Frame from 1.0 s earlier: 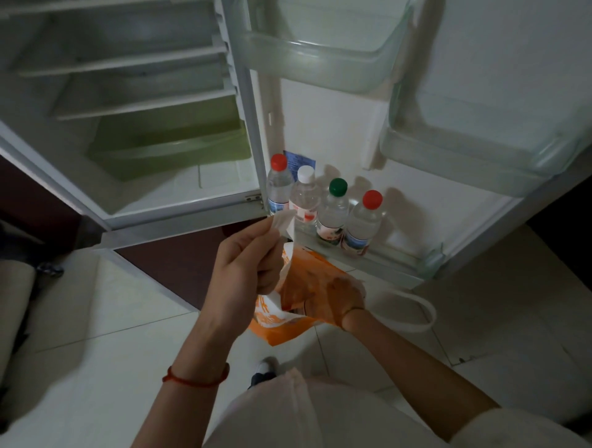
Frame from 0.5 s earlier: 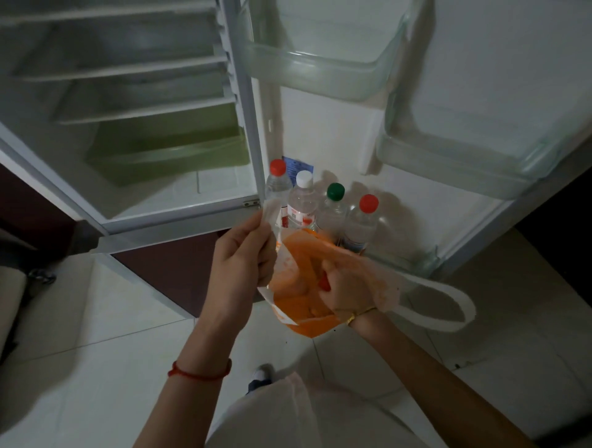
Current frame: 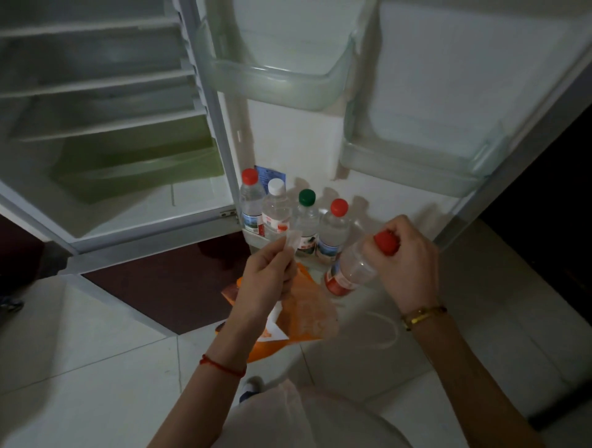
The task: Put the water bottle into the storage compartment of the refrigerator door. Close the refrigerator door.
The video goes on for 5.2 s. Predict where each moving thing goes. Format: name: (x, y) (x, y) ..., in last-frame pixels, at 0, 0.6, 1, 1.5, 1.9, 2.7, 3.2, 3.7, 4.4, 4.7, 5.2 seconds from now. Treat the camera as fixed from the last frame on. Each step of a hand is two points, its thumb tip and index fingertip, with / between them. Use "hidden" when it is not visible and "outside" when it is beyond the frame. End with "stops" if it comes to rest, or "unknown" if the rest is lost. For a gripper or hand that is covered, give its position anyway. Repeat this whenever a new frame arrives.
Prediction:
clear water bottle with red cap and red label: (359, 264) (371, 239) (366, 229) (362, 242) stops
orange bag with white handles: (289, 312) (322, 321) (319, 333) (278, 319) (254, 310) (126, 327) (68, 340) (170, 364) stops
left hand: (290, 249)/(292, 263) (303, 258)/(309, 262) (298, 266)/(306, 278) (263, 267)/(274, 267) (232, 264)/(243, 270) (90, 286)/(102, 283) (0, 300)/outside (69, 203)/(68, 187) (201, 162)/(203, 135) (308, 166)/(310, 129) (470, 188)/(479, 152)
right hand: (365, 241)/(384, 242) (379, 208)/(400, 211) (370, 189)/(389, 190) (362, 206)/(379, 213) (351, 210)/(381, 207) (174, 225)/(185, 235) (134, 218)/(146, 226) (167, 188)/(175, 183) (275, 171)/(284, 153) (390, 168)/(401, 142) (552, 167)/outside

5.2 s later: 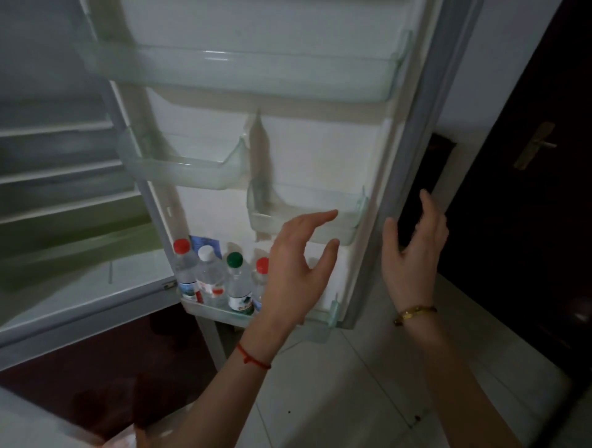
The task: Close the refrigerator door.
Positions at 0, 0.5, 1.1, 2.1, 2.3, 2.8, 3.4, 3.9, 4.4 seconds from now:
upper refrigerator door: (273, 143) (268, 148) (270, 167) (223, 209) (175, 228) outside outside outside outside
left hand: (332, 239)/(333, 213) (349, 248)/(349, 222) (327, 282)/(325, 259) outside/(124, 421) outside outside outside outside outside
right hand: (392, 219)/(423, 192) (389, 208)/(407, 187) (401, 255)/(409, 227) (291, 403)/(292, 395) outside outside outside outside outside

